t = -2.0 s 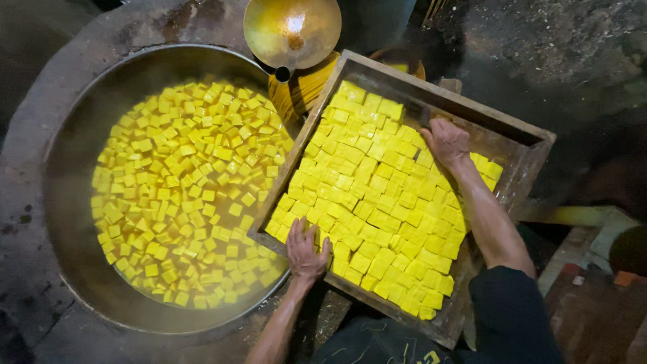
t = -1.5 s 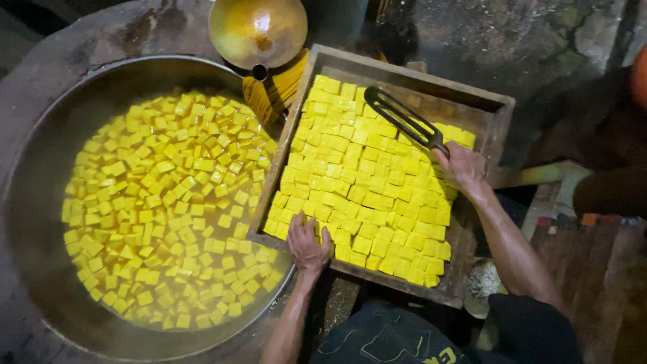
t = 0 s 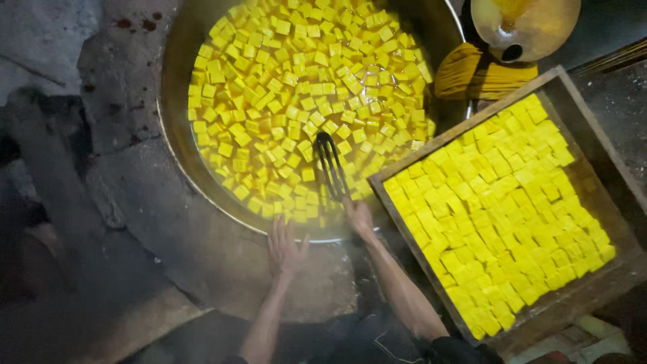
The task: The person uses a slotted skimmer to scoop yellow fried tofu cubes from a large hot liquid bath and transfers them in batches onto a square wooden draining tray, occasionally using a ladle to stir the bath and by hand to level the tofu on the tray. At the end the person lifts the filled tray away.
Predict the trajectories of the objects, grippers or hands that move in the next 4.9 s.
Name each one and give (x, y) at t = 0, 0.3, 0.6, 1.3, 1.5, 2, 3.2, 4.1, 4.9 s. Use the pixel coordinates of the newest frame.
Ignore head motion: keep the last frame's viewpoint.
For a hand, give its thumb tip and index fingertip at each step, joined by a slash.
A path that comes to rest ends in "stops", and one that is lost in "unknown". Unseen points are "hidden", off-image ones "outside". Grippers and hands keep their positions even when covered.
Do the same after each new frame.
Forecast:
black slotted skimmer: (332, 170) (328, 150) (311, 125) (334, 134) (332, 125) (317, 118) (334, 154) (370, 66) (589, 215)
row of yellow tofu cubes: hidden hidden hidden (333, 127) (328, 118) (315, 109) (333, 147) (369, 45) (576, 192)
left hand: (308, 237)/(289, 218) (309, 240)/(290, 219) (309, 241)/(291, 222) (309, 240)/(293, 223) (309, 241)/(293, 224) (307, 239)/(292, 224) (305, 239)/(291, 224) (299, 229)/(285, 217) (403, 198)/(402, 184)
right hand: (340, 194)/(345, 203) (331, 162)/(341, 168) (318, 149)/(324, 155) (334, 156)/(342, 163) (334, 147)/(343, 154) (327, 145)/(333, 153) (340, 182)/(347, 187) (375, 136)/(374, 138) (599, 259)/(608, 246)

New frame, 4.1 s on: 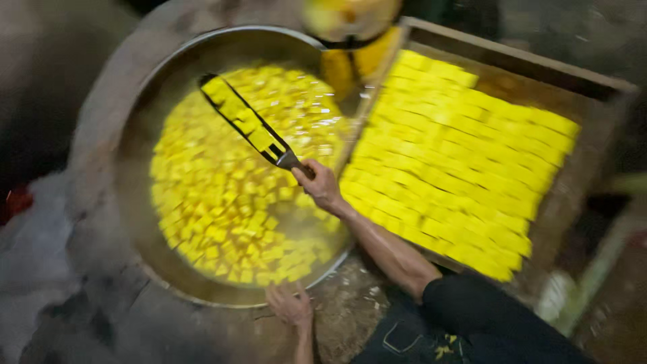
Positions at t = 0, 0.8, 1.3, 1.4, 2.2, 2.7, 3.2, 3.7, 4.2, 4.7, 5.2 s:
black slotted skimmer: (253, 127) (524, 106) (627, 208) (629, 246) (418, 147) (298, 224) (273, 191) (304, 214) (234, 210) (461, 150) (591, 113)
row of yellow tofu cubes: (240, 115) (498, 97) (504, 91) (503, 88) hidden hidden hidden hidden hidden hidden hidden
row of yellow tofu cubes: hidden hidden hidden hidden hidden hidden (253, 177) (289, 212) (214, 199) (457, 138) (580, 99)
left hand: (299, 279)/(282, 276) (353, 202)/(343, 193) (544, 102)/(539, 77) (552, 89)/(544, 67) (325, 217)/(304, 211) (309, 268)/(289, 264) (320, 274)/(305, 270) (319, 274)/(304, 270) (314, 273)/(300, 269) (303, 266)/(291, 264) (383, 238)/(372, 232)
right hand: (295, 172)/(298, 173) (565, 136)/(562, 120) (603, 258)/(601, 261) (606, 284)/(599, 289) (446, 208)/(442, 210) (316, 237)/(324, 249) (293, 219)/(297, 223) (320, 226)/(335, 222) (275, 226)/(285, 235) (501, 195)/(502, 198) (637, 142)/outside

